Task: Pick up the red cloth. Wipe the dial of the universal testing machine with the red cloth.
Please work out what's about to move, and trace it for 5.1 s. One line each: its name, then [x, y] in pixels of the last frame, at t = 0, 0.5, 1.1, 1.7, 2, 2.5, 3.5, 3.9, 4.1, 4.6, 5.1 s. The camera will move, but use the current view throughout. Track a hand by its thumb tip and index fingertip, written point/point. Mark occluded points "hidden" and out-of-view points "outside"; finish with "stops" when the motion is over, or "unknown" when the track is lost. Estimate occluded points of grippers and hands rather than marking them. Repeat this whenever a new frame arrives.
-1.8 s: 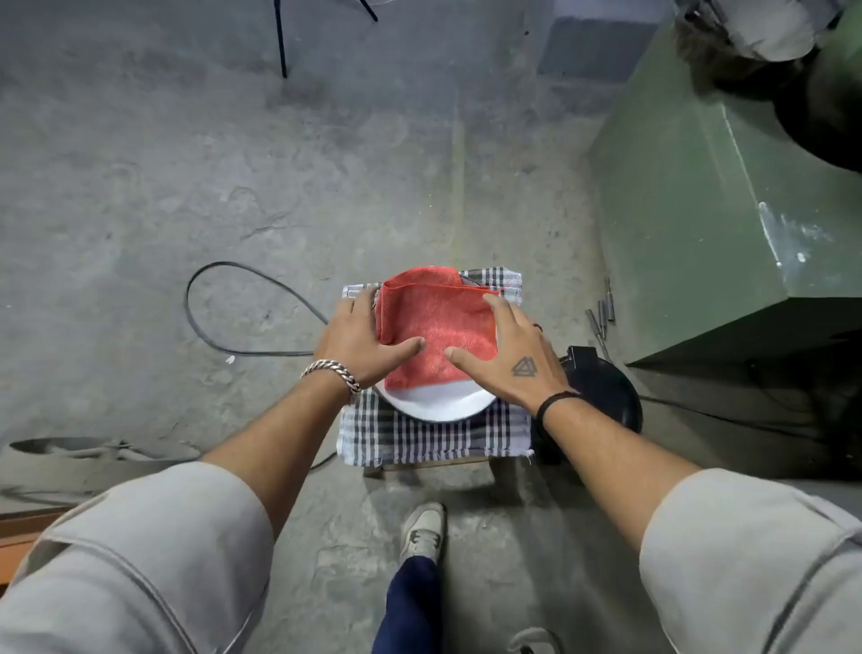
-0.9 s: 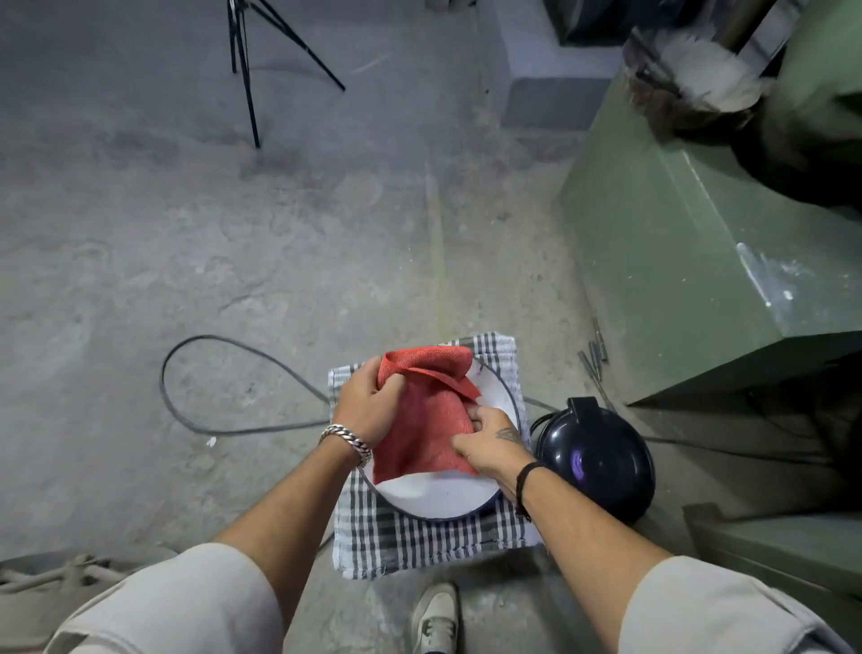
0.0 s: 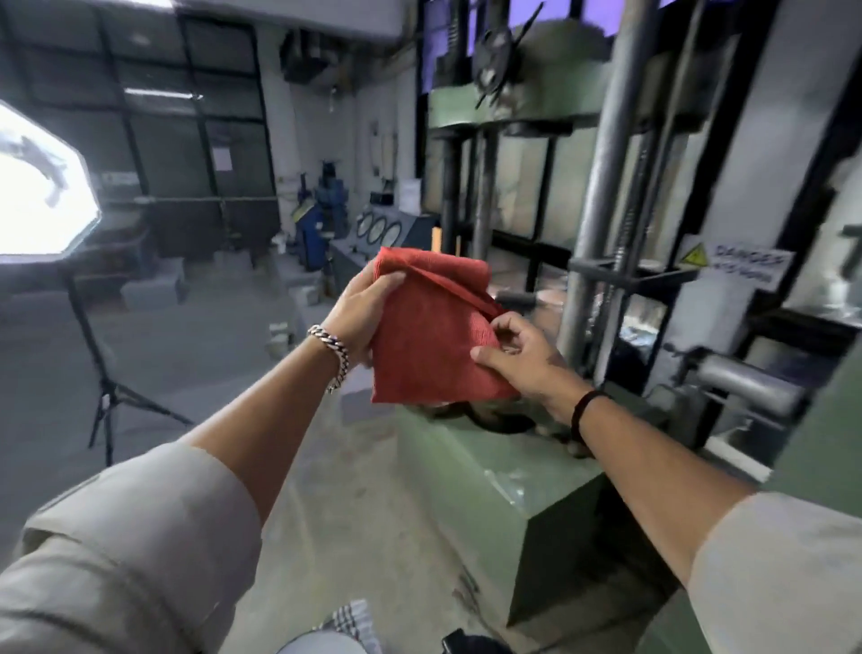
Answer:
red cloth: [434, 328] [650, 298] outside outside outside outside outside outside outside outside outside
left hand: [403, 280]/[416, 273] [628, 203]/[649, 206] outside outside outside outside outside outside outside outside outside
right hand: [473, 356]/[486, 342] [720, 313]/[754, 261] outside outside outside outside outside outside outside outside outside

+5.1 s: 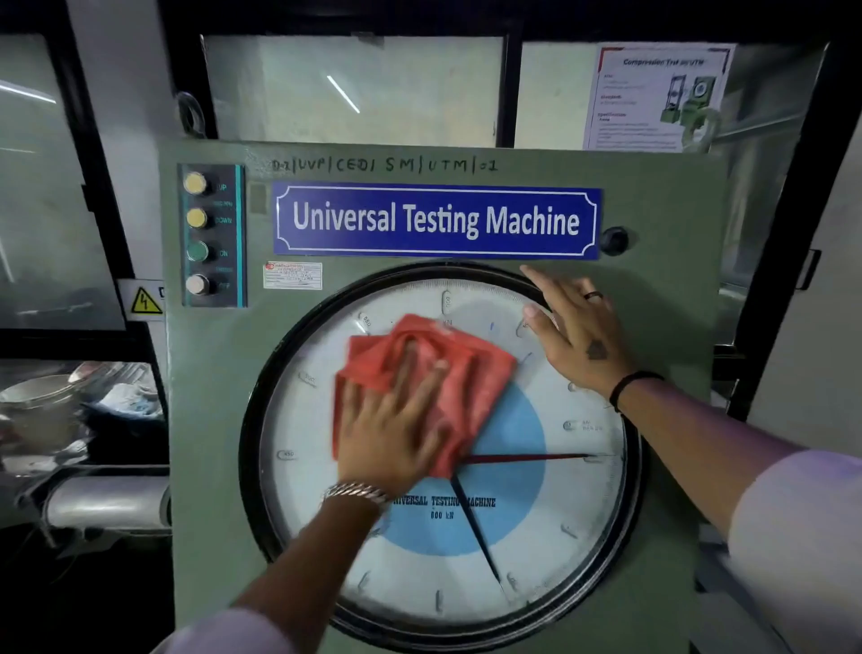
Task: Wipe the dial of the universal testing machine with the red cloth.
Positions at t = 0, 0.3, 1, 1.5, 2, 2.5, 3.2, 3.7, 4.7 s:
red cloth: [420, 388] [405, 346] [369, 396] [333, 488] [334, 487] [347, 455] [465, 326] [506, 382] [468, 344]
left hand: [432, 417]/[420, 359] [436, 368]/[423, 309] [407, 427]/[379, 370] [375, 494]/[343, 444] [376, 483]/[339, 432] [382, 477]/[358, 415] [486, 374]/[492, 303] [505, 436]/[535, 369] [488, 386]/[491, 315]
right hand: [524, 310]/[528, 267] [500, 338]/[525, 262] [519, 332]/[523, 268] [429, 337]/[428, 264] [432, 332]/[428, 266] [478, 316]/[472, 255] [556, 332]/[548, 280] [559, 333]/[552, 282] [557, 337]/[557, 283]

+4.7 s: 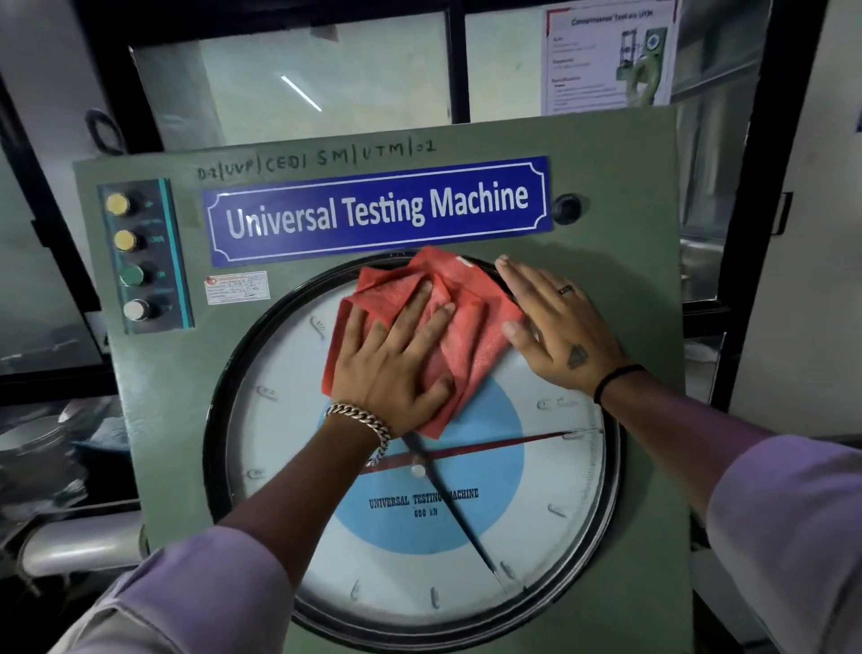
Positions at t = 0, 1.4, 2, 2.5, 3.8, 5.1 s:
red cloth: [422, 337] [334, 390] [328, 398] [350, 409] [349, 325] [244, 427]
left hand: [447, 378]/[442, 304] [362, 424]/[347, 353] [360, 430]/[342, 360] [386, 434]/[377, 360] [387, 354]/[368, 282] [291, 419]/[230, 377]
right hand: [509, 318]/[505, 262] [488, 330]/[498, 256] [480, 352]/[484, 269] [481, 351]/[482, 273] [481, 319]/[487, 246] [349, 344]/[321, 255]

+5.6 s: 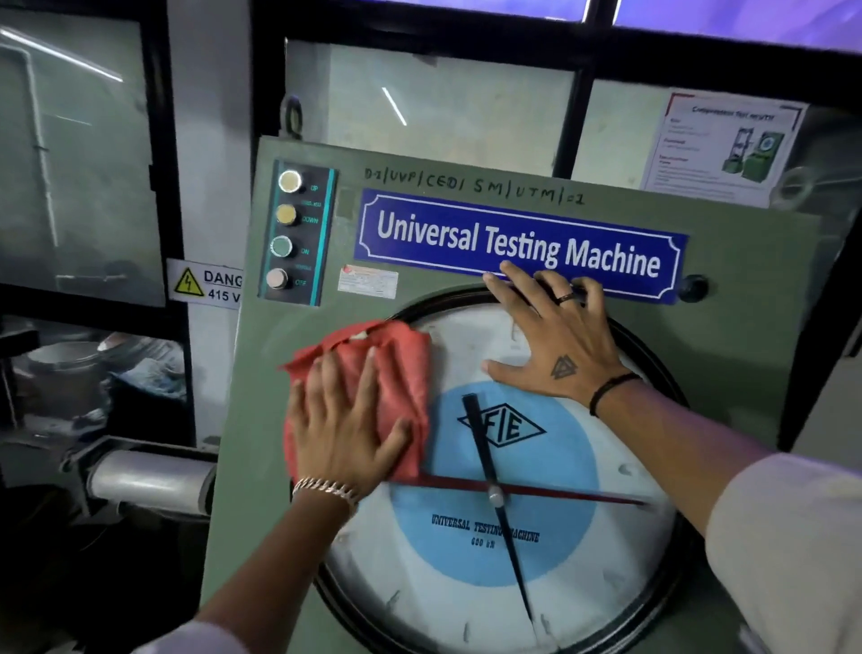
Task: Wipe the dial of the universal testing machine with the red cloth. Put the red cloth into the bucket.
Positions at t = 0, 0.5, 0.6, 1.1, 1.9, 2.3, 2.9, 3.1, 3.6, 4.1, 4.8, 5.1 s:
red cloth: [360, 398] [506, 315] [537, 320] [435, 332] [516, 309] [450, 284] [350, 306] [262, 325] hidden hidden hidden hidden
left hand: [405, 418]/[368, 355] [538, 351]/[554, 286] [560, 355]/[582, 294] [461, 367]/[435, 299] [522, 323]/[530, 284] [455, 275]/[457, 241] [358, 284]/[364, 232] [276, 301]/[279, 235] outside unknown
right hand: [485, 360]/[496, 270] [554, 365]/[586, 285] [576, 372]/[610, 296] [580, 397]/[621, 306] [576, 387]/[613, 288] [553, 334]/[593, 215] [439, 348]/[484, 184] [368, 375]/[401, 186] outside unknown

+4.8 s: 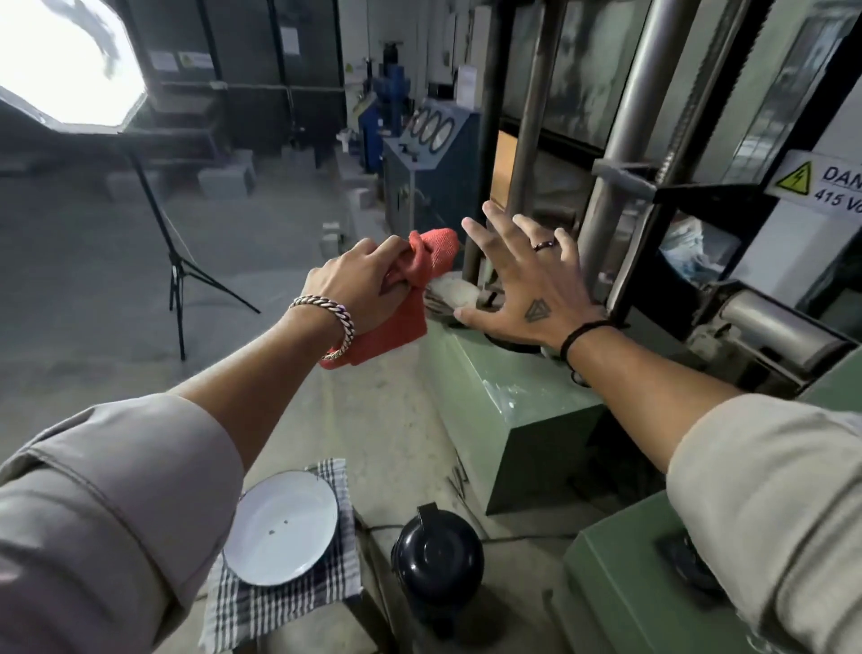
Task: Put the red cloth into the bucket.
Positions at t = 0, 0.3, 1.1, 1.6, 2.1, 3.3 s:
red cloth: [401, 299] [401, 358] [422, 436] [402, 448] [401, 430] [454, 509]
left hand: [407, 282]/[409, 248] [406, 344]/[408, 316] [424, 427]/[423, 403] [409, 435]/[409, 413] [406, 423]/[406, 403] [451, 464]/[433, 429]
right hand: [452, 310]/[466, 218] [448, 372]/[459, 292] [459, 450]/[462, 377] [434, 443]/[440, 375] [432, 432]/[436, 366] [466, 434]/[468, 376]

